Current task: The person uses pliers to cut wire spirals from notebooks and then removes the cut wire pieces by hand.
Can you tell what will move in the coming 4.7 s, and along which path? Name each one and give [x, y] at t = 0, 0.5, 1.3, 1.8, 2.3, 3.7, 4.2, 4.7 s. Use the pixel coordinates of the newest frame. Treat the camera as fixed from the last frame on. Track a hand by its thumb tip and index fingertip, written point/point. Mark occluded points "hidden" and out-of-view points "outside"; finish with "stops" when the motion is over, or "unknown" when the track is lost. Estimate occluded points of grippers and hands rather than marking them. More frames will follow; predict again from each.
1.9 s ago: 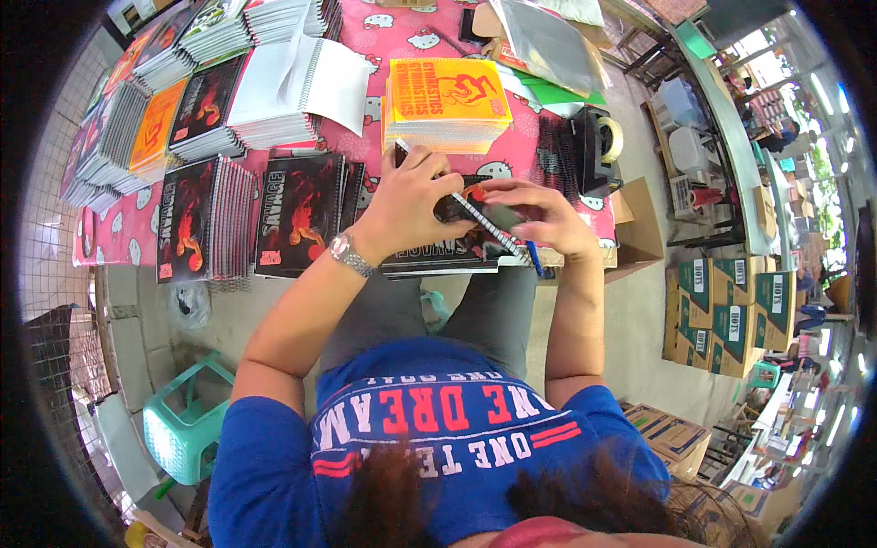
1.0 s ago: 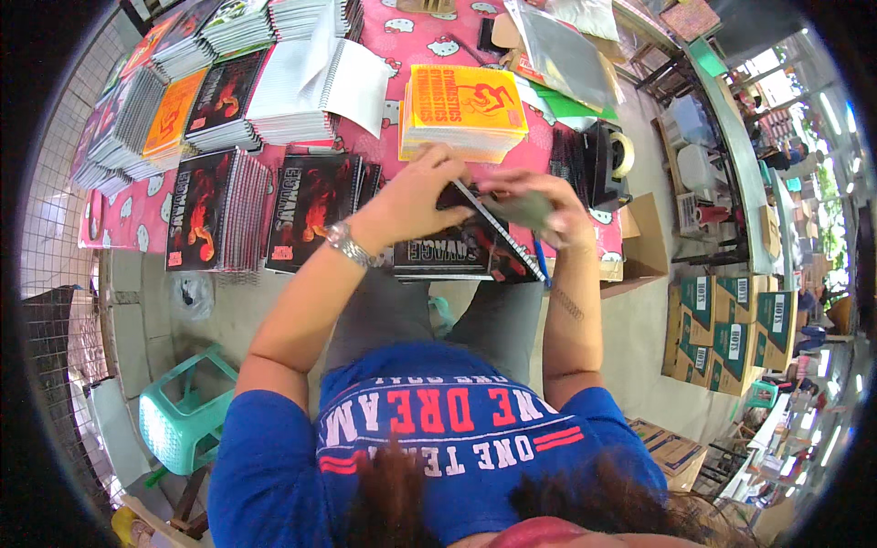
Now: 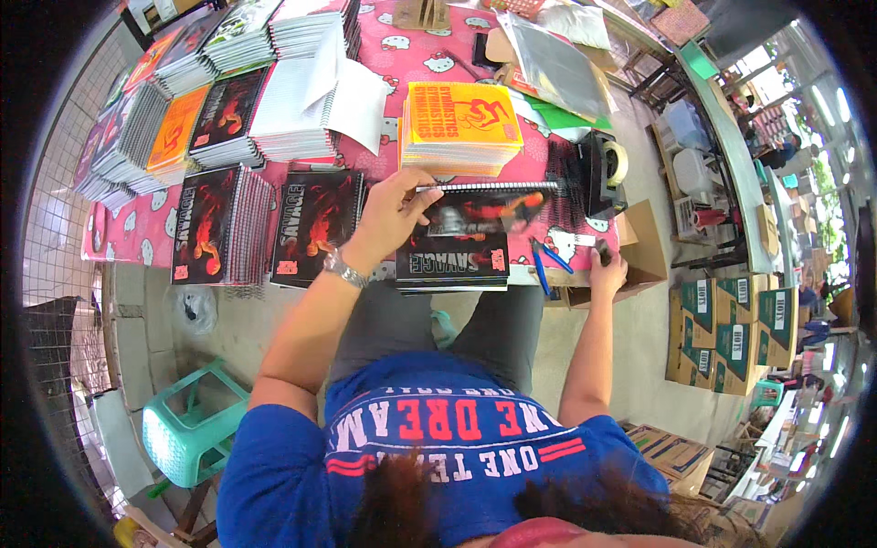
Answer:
black Savage notebook: [486, 210] [474, 202] [464, 193] [321, 231] stops
black Savage notebook: [452, 255] [452, 255] [452, 255] [452, 255] [463, 236] [479, 225] [503, 227] [496, 228]
blue-handled pliers: [545, 260] [558, 259] [446, 255] [529, 251] stops
dark green rubber pad: [604, 252] [606, 259] [606, 259] [606, 259] [606, 259] [606, 259] [606, 259] [525, 266]
black spiral coil: [493, 186] [478, 181] [462, 179] [367, 235] stops
black spiral coil: hidden hidden hidden hidden [564, 184] [550, 272] [540, 279] [540, 309]
left hand: [439, 193]/[434, 184] [432, 199]/[423, 188] [411, 212]/[413, 201] [304, 245]/[300, 231] [449, 201]/[450, 191] [505, 249]/[519, 233] [483, 249]/[498, 236] [488, 273]/[478, 240]
right hand: [591, 252]/[611, 249] [552, 254]/[569, 236] [458, 267]/[447, 236] [541, 180]/[549, 177] [578, 169]/[573, 161] [525, 265]/[524, 240] [580, 221]/[597, 218] [542, 286]/[509, 253]

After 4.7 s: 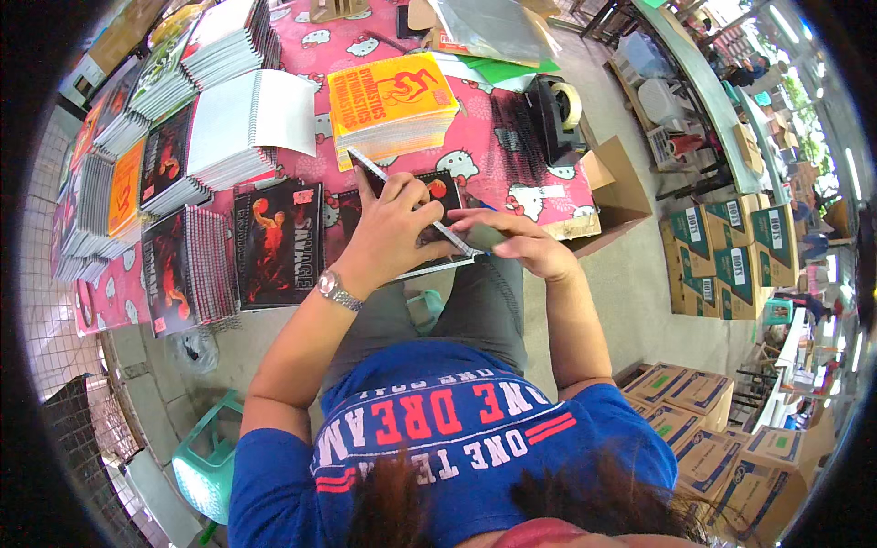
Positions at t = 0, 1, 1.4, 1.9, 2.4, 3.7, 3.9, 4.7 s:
black Savage notebook: [408, 212] [405, 205] [402, 207] [431, 226] [431, 221] [424, 187] [417, 187] [275, 244]
blue-handled pliers: [484, 221] [484, 221] [484, 221] [484, 221] [484, 221] [397, 246] [398, 245] [480, 231]
dark green rubber pad: [485, 237] [466, 222] [445, 203] [478, 204] [435, 185] [580, 209] stops
black spiral coil: [510, 281] [494, 267] [474, 240] [475, 237] [461, 219] [433, 169] [427, 169] hidden
left hand: [451, 251]/[432, 218] [448, 244]/[436, 216] [423, 218]/[408, 185] [433, 223]/[417, 186] [403, 197]/[401, 171] [382, 207]/[377, 196] [374, 214]/[373, 200] [319, 209]/[310, 183]
right hand: [506, 256]/[466, 225] [494, 253]/[458, 219] [475, 218]/[438, 191] [520, 222]/[467, 195] [471, 205]/[425, 180] [409, 268]/[412, 214] [409, 273]/[404, 231] [486, 136]/[497, 130]

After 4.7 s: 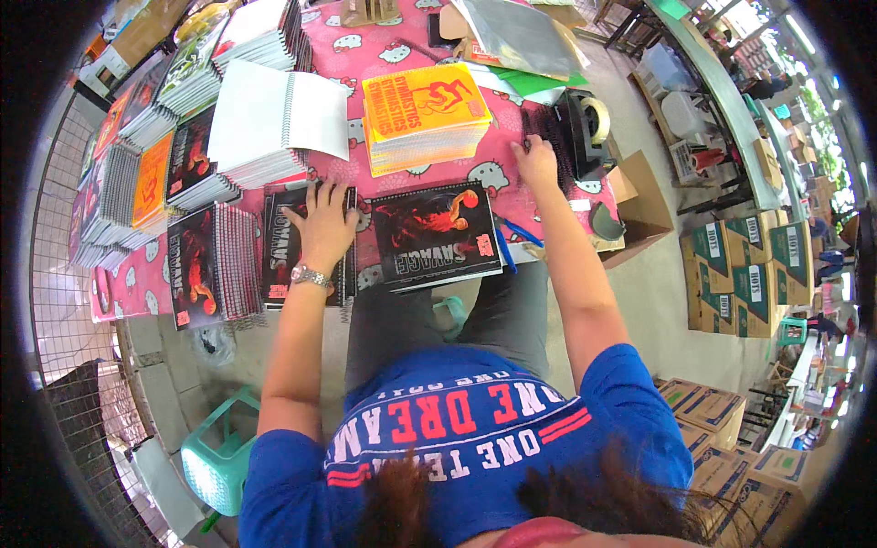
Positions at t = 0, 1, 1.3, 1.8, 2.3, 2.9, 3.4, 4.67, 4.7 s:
black Savage notebook: [436, 234] [424, 230] [425, 229] [421, 221] [421, 220] [440, 225] [445, 217] [464, 228] [464, 229]
dark green rubber pad: [606, 222] [606, 222] [606, 222] [606, 222] [606, 222] [522, 247] [510, 245] [495, 201] [493, 201]
black spiral coil: [534, 137] [548, 249] [547, 247] [542, 250] [526, 265] [530, 294] [520, 277] [493, 235] [492, 234]
left hand: [350, 214]/[340, 187] [449, 232]/[458, 214] [474, 237]/[460, 220] [488, 237]/[493, 215] [470, 243]/[490, 229] [479, 266]/[466, 239] [483, 265]/[473, 233] [429, 207]/[429, 177] [425, 203]/[425, 172]
right hand: [516, 147]/[526, 142] [518, 243]/[511, 222] [518, 233]/[514, 218] [516, 243]/[517, 216] [561, 191]/[563, 180] [516, 268]/[495, 242] [558, 277]/[512, 250] [487, 215]/[456, 193] [494, 212]/[457, 190]

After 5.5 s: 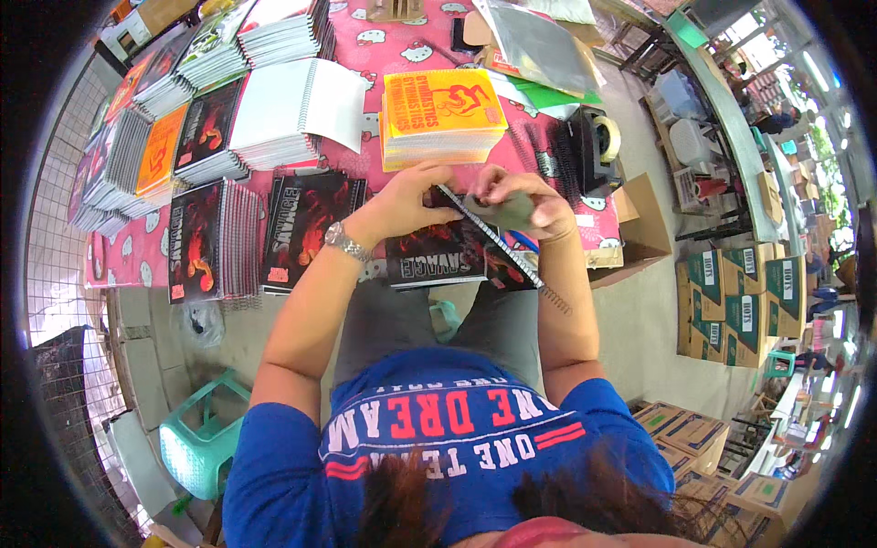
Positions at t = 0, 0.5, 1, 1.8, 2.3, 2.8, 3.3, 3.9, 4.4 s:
black Savage notebook: [491, 244] [485, 221] [456, 184] [463, 192] [305, 228] stops
black Savage notebook: [436, 256] [436, 256] [436, 256] [436, 256] [436, 256] [446, 237] [459, 233] [448, 226] [448, 221]
blue-handled pliers: [521, 242] [521, 242] [505, 241] [436, 264] [516, 230] stops
dark green rubber pad: [504, 211] [586, 204] [594, 241] stops
black spiral coil: [504, 248] [490, 198] [455, 164] [457, 179] [343, 227] stops
black spiral coil: hidden hidden hidden hidden hidden [564, 158] [546, 199] [549, 226] [550, 233]
left hand: [452, 219]/[451, 196] [439, 203]/[436, 191] [419, 197]/[412, 180] [409, 217]/[413, 205] [269, 270]/[263, 254] [448, 204]/[452, 194] [455, 214]/[466, 197] [483, 221]/[465, 209] [485, 221]/[467, 209]
right hand: [510, 222]/[474, 198] [567, 199]/[582, 194] [507, 252]/[525, 223] [450, 271]/[430, 242] [515, 186]/[525, 175] [571, 144]/[568, 132] [522, 204]/[508, 190] [522, 225]/[519, 208] [520, 228]/[521, 215]

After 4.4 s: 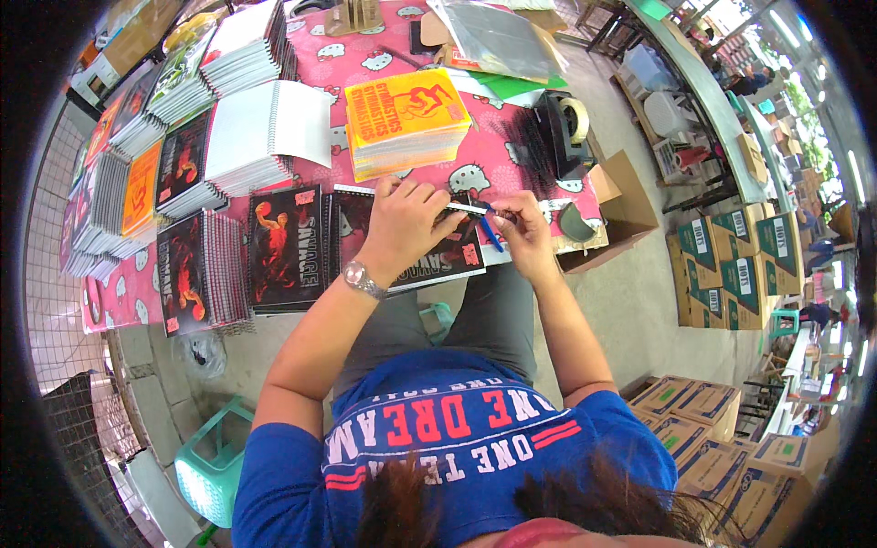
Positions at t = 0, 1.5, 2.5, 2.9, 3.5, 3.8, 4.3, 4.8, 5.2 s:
black Savage notebook: [408, 222] [410, 222] [424, 221] [421, 219] [412, 213] [409, 216] [412, 231] [404, 249] [407, 226]
dark green rubber pad: [575, 223] [575, 223] [574, 214] [506, 250] [505, 235] [475, 229] [469, 208] [461, 198] [450, 202]
black spiral coil: [528, 222] [527, 233] [522, 262] [506, 279] [490, 277] [483, 267] [484, 250] [469, 242] [466, 232]
left hand: [460, 218]/[441, 208] [466, 224]/[454, 212] [458, 235]/[445, 213] [457, 257]/[444, 230] [451, 253]/[446, 225] [454, 254]/[446, 220] [421, 225]/[413, 196] [415, 221]/[408, 194] [412, 214]/[399, 185]
right hand: [497, 221]/[497, 208] [496, 241]/[489, 220] [556, 214]/[581, 210] [526, 269]/[489, 225] [545, 259]/[513, 210] [488, 258]/[458, 217] [502, 227]/[463, 185] [492, 214]/[450, 178] [474, 221]/[441, 192]

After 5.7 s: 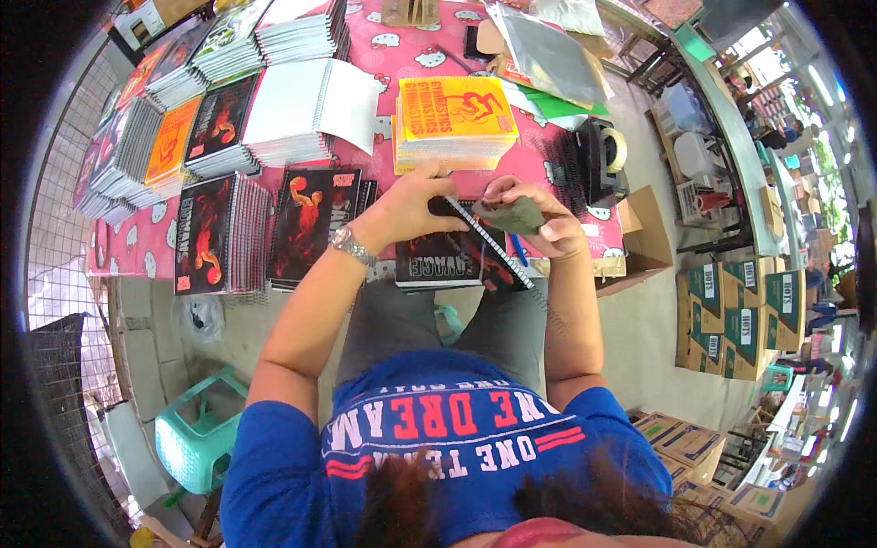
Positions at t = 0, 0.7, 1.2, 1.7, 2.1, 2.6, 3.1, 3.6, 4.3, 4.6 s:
black Savage notebook: [486, 247] [493, 240] [480, 250] [473, 255] [483, 267] [475, 272] [479, 259] [486, 227] [473, 215] [473, 215]
dark green rubber pad: [514, 215] [512, 197] [493, 213] [483, 219] [475, 224] [486, 226] [472, 211] [600, 249] stops
black spiral coil: [507, 260] [518, 237] [503, 248] [500, 253] [504, 272] [487, 274] [483, 256] [487, 206] [473, 200] [473, 200]
left hand: [455, 229]/[450, 201] [462, 213]/[463, 190] [441, 227]/[436, 210] [434, 238]/[434, 220] [441, 247]/[443, 232] [438, 243]/[439, 217] [446, 238]/[438, 210] [437, 217]/[429, 204] [423, 218]/[417, 213] [423, 218]/[417, 214]
right hand: [522, 232]/[490, 197] [543, 206]/[500, 175] [479, 226]/[475, 202] [456, 244]/[468, 229] [470, 232]/[482, 209] [503, 238]/[466, 218] [466, 230]/[458, 212] [611, 196]/[626, 188] [443, 214]/[441, 200] [447, 214]/[441, 199]

